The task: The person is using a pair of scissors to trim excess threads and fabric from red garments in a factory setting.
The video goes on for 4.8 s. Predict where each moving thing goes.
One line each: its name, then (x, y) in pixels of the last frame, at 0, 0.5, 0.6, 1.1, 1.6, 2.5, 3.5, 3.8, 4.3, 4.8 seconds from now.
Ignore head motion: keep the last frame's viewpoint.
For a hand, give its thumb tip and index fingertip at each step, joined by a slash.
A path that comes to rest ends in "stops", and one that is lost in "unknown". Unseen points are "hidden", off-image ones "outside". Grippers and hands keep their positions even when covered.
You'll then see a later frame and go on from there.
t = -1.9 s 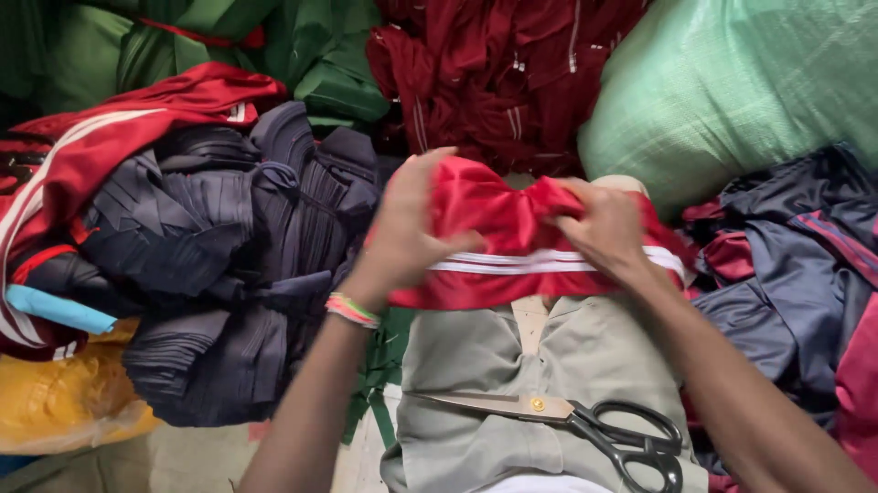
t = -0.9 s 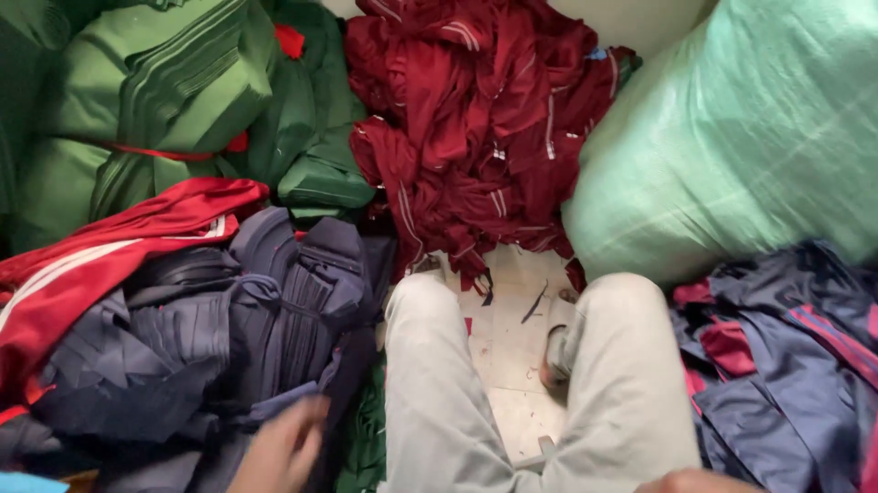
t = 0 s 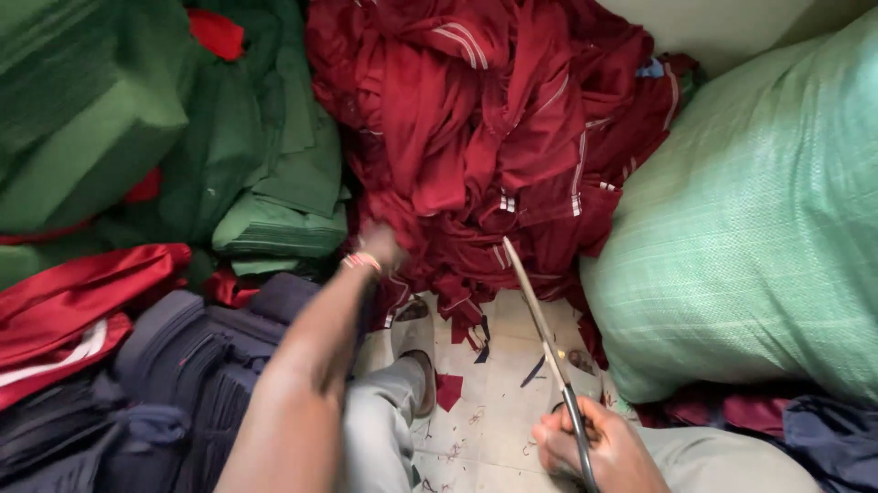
large black-handled scissors: (554, 364) (589, 379) (594, 394) (674, 471) outside outside outside outside outside outside
red garment with white stripes: (394, 240) (543, 416) (548, 487) outside outside outside outside outside outside outside
left hand: (401, 256)/(391, 250) outside outside outside outside outside outside outside outside outside
right hand: (541, 434)/(545, 434) (545, 438)/(554, 448) (551, 461)/(562, 472) outside outside outside outside outside outside outside

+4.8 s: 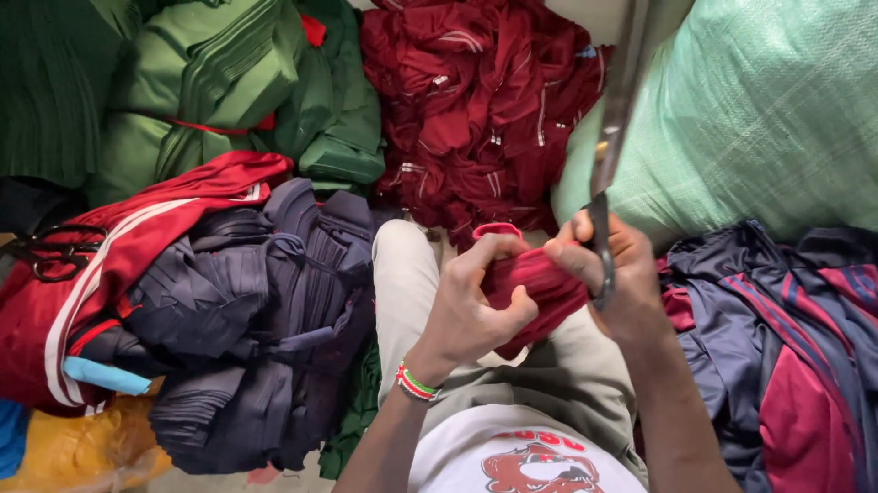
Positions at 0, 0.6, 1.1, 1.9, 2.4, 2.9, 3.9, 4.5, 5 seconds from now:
large black-handled scissors: (604, 157) (557, 180) (539, 263) (551, 212) (534, 209) (592, 186) (547, 309) (546, 227) (617, 226)
red garment with white stripes: (532, 290) (522, 309) (489, 294) (491, 273) (520, 302) (529, 298) (495, 306) (491, 295) (552, 322)
left hand: (524, 297)/(532, 257) (520, 288)/(522, 285) (474, 252)/(477, 238) (516, 281)/(516, 277) (505, 302)/(524, 268) (531, 296)/(534, 290) (494, 284)/(496, 276) (581, 363)/(576, 364) (519, 304)/(487, 253)
right hand: (549, 250)/(576, 243) (522, 261)/(545, 257) (528, 349)/(569, 321) (524, 296)/(551, 287) (518, 292)/(538, 286) (544, 276)/(571, 267) (533, 394)/(579, 356) (553, 305)/(549, 254) (599, 305)/(599, 281)

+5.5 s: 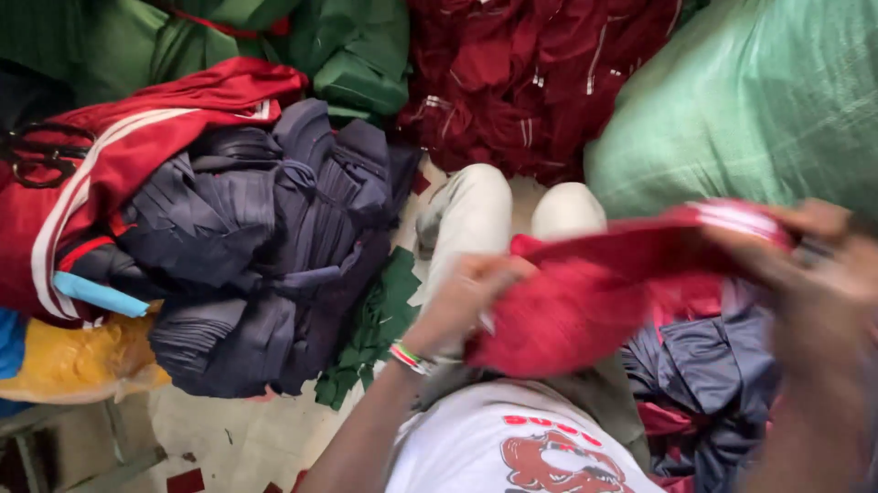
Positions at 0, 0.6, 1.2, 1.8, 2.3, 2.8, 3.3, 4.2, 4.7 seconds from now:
large black-handled scissors: (578, 196) (496, 173) (552, 212) (555, 238) (576, 246) (558, 243) (557, 244) (556, 260) (551, 244)
red garment with white stripes: (590, 294) (489, 278) (497, 266) (496, 263) (501, 257) (488, 265) (498, 260) stops
left hand: (516, 270)/(532, 280) (472, 273)/(450, 223) (465, 216)/(467, 216) (454, 213)/(460, 190) (457, 194)/(459, 189) (403, 238)/(401, 207) (456, 219)/(458, 214) (450, 210)/(455, 216) (455, 212)/(456, 217)
right hand: (728, 244)/(765, 217) (477, 236)/(506, 229) (557, 273)/(578, 266) (575, 297)/(577, 288) (586, 309)/(610, 302) (576, 304)/(604, 291) (572, 307)/(602, 295) (569, 320)/(604, 312) (597, 292)/(611, 279)

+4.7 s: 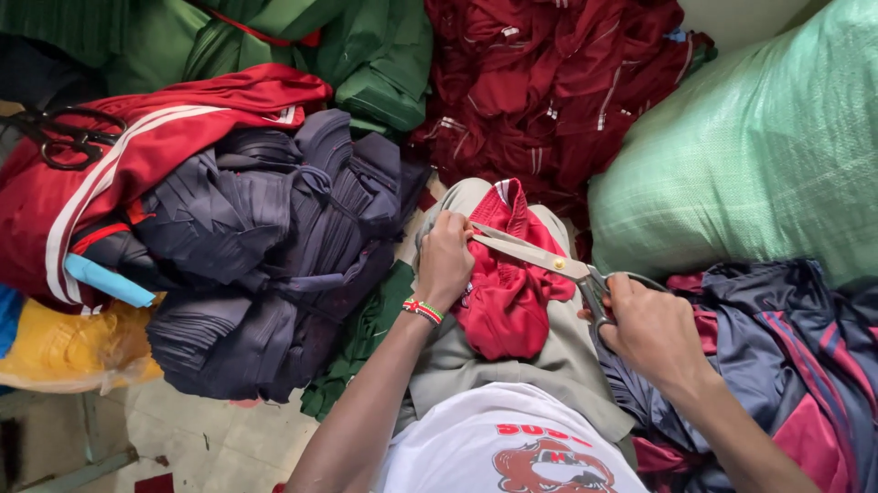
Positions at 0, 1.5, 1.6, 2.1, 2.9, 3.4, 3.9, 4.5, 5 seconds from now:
large black-handled scissors: (562, 266) (571, 263) (567, 261) (558, 259) (564, 261) (559, 260) (557, 260) (541, 259) (570, 264)
left hand: (470, 227)/(470, 233) (451, 231)/(455, 232) (453, 231)/(456, 231) (444, 227)/(447, 231) (424, 248)/(435, 226) (440, 245)/(444, 243) (448, 238)/(452, 242) (440, 241)/(443, 250) (453, 255)/(453, 252)
right hand: (606, 316)/(621, 304) (590, 329)/(636, 313) (584, 324)/(631, 309) (590, 319)/(616, 300) (590, 326)/(622, 306) (610, 314)/(621, 281) (595, 323)/(618, 294) (608, 308)/(607, 287) (588, 328)/(632, 313)

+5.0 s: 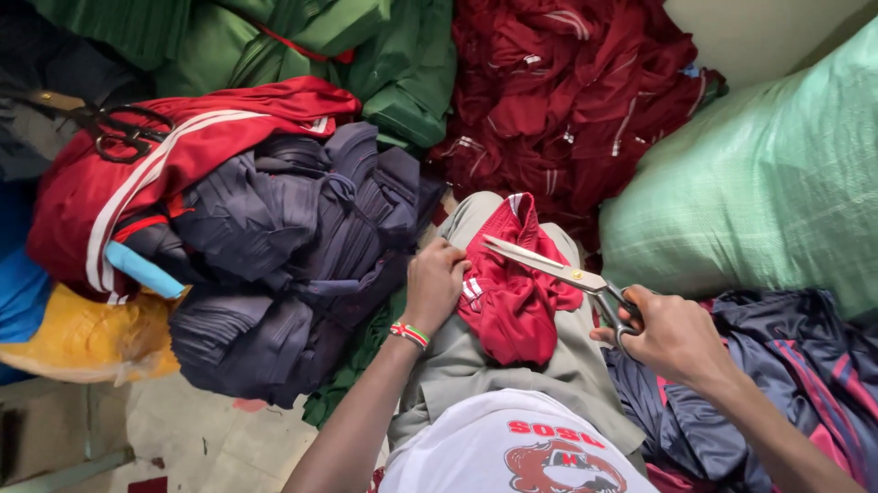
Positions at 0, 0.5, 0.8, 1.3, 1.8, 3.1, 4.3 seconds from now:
large black-handled scissors: (578, 277) (571, 275) (560, 280) (543, 281) (538, 270) (556, 269) (661, 93)
red garment with white stripes: (514, 288) (510, 287) (513, 289) (511, 289) (510, 286) (510, 283) (539, 255)
left hand: (465, 263)/(465, 260) (452, 265)/(450, 267) (453, 259)/(451, 265) (448, 257)/(447, 258) (450, 256)/(447, 257) (447, 258)/(446, 258) (473, 270)/(478, 246)
right hand: (594, 339)/(638, 326) (598, 332)/(633, 312) (620, 332)/(623, 306) (596, 341)/(602, 312) (602, 310)/(600, 292) (581, 337)/(629, 308) (633, 156)/(643, 156)

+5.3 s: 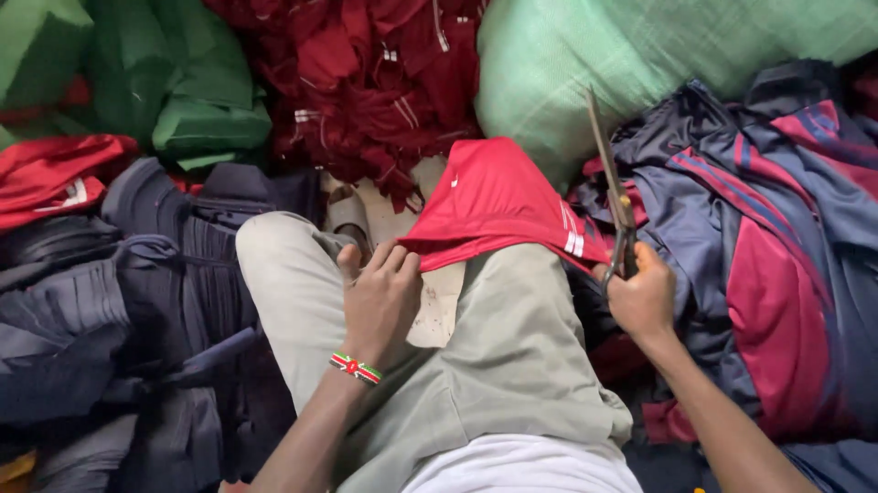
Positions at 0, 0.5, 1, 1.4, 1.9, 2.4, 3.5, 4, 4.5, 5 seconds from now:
large black-handled scissors: (621, 205) (571, 217) (609, 247) (607, 243) (603, 243) (604, 235) (601, 231) (555, 228) (569, 226) (526, 180)
red garment with white stripes: (494, 205) (498, 198) (488, 195) (488, 195) (489, 194) (488, 199) (469, 200) (468, 198) (475, 197) (478, 199)
left hand: (418, 262)/(416, 270) (523, 220)/(523, 211) (483, 214)/(486, 213) (481, 209)/(481, 211) (482, 210)/(482, 212) (454, 227)/(464, 221) (451, 230)/(455, 222) (448, 231)/(448, 230) (438, 228)/(442, 230) (390, 240)/(381, 205)
right hand: (600, 269)/(615, 264) (577, 277)/(586, 270) (620, 318)/(663, 296) (627, 316)/(667, 283) (626, 311)/(671, 285) (624, 307)/(673, 280) (635, 298)/(677, 261) (626, 270)/(633, 245) (610, 288)/(658, 245) (540, 252)/(584, 232)

